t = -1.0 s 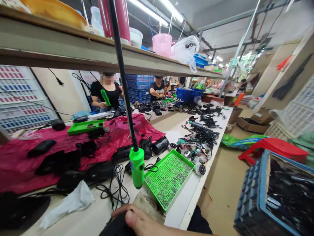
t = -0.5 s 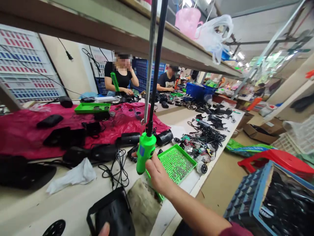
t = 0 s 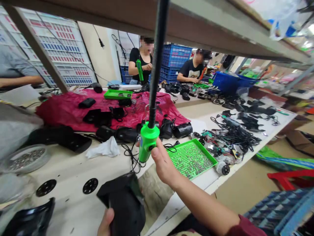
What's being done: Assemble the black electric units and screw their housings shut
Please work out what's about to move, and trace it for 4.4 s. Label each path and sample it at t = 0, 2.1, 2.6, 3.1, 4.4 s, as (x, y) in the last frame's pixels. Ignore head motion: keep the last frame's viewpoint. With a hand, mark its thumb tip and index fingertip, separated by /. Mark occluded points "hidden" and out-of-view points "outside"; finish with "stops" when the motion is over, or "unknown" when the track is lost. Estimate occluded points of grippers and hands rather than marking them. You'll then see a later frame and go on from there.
green electric screwdriver: (147, 143) (155, 127) (166, 132) (172, 157) (196, 162)
black electric unit with cord: (123, 206) (132, 181) (121, 208) (124, 214) (132, 206)
black housing cover: (127, 203) hidden (126, 204) (129, 211) (136, 202)
right hand: (152, 148)/(141, 133) (117, 197)/(125, 176) (156, 138)/(159, 125) (158, 190)/(148, 165) (173, 175)/(160, 157)

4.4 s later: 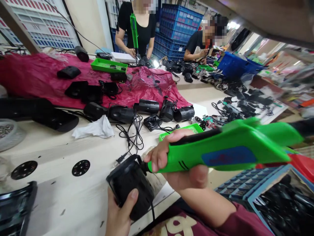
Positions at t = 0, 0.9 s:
green electric screwdriver: (216, 149) (204, 164)
black housing cover: (134, 185) (140, 191)
left hand: (135, 182)/(120, 169) (139, 178)/(124, 165)

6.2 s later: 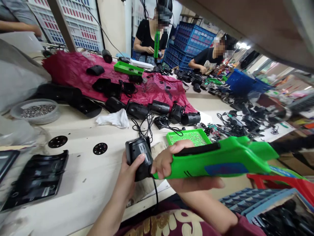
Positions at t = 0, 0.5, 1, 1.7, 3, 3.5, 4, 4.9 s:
green electric screwdriver: hidden (209, 137) (187, 109) stops
black electric unit with cord: (138, 159) (136, 162) (136, 158) (131, 164) (132, 167) (128, 166) (133, 166) (138, 169)
black housing cover: (142, 156) (139, 159) (141, 156) (136, 160) (155, 139) (152, 135) stops
left hand: (144, 153)/(137, 147) (139, 154)/(133, 148) (119, 154)/(130, 149) (121, 156)/(133, 153) (115, 151)/(134, 149) (115, 152)/(132, 147) (118, 152)/(137, 148) (128, 152)/(145, 152)

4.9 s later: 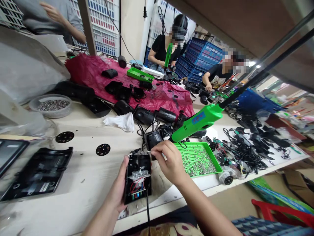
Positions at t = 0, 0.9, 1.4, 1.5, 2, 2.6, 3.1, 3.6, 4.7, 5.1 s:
black electric unit with cord: (138, 178) (139, 180) (132, 175) (133, 174) (131, 174) (133, 176) (137, 174) (135, 173) (140, 170) (137, 169)
left hand: (130, 157)/(147, 159) (130, 158)/(142, 157) (122, 156)/(137, 154) (121, 156)/(137, 153) (121, 155)/(137, 152) (118, 157)/(137, 153) (125, 154)/(141, 154) (122, 155)/(138, 153) (128, 156)/(127, 149) (137, 194)/(143, 183)
right hand: (153, 151)/(151, 153) (148, 153)/(144, 155) (152, 156)/(149, 149) (154, 159)/(150, 153) (153, 166)/(149, 163) (153, 170)/(150, 166) (150, 168)/(146, 169) (150, 172)/(147, 167) (164, 186)/(159, 183) (155, 177)/(150, 174)

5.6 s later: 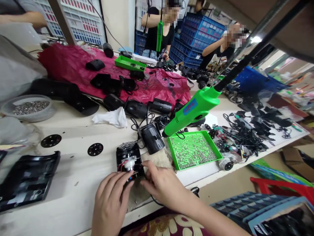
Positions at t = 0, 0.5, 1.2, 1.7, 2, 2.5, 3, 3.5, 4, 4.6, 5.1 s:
black electric unit with cord: (130, 161) (130, 161) (136, 164) stops
left hand: (131, 185)/(136, 173) (128, 186)/(132, 179) (138, 173)/(125, 150) (131, 172)/(125, 151) (130, 170)/(124, 151) (130, 170)/(124, 150) (131, 170)/(123, 150) (130, 173)/(124, 152) (129, 172)/(122, 152) (131, 173)/(123, 153) (132, 173)/(122, 155)
right hand: (143, 179)/(142, 165) (145, 172)/(143, 172) (145, 162)/(149, 164) (146, 159)/(151, 161) (142, 160)/(147, 162) (142, 160)/(145, 162) (142, 159)/(144, 162) (143, 160)/(147, 163) (141, 160)/(144, 163) (143, 160)/(148, 163) (142, 161)/(146, 164)

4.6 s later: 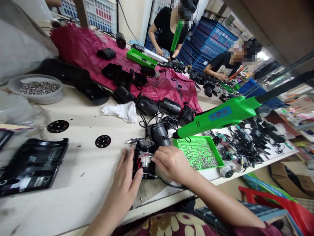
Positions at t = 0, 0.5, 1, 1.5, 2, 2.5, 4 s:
left hand: (139, 170)/(134, 149) (139, 170)/(133, 150) (141, 170)/(132, 150) (141, 169)/(133, 149) (138, 169)/(132, 148) (138, 170)/(135, 161) (148, 178)/(151, 175)
right hand: (153, 158)/(157, 162) (151, 160)/(154, 163) (150, 157)/(153, 161) (154, 158)/(155, 156) (162, 159)/(158, 159) (153, 158)/(153, 159) (163, 176)/(163, 169)

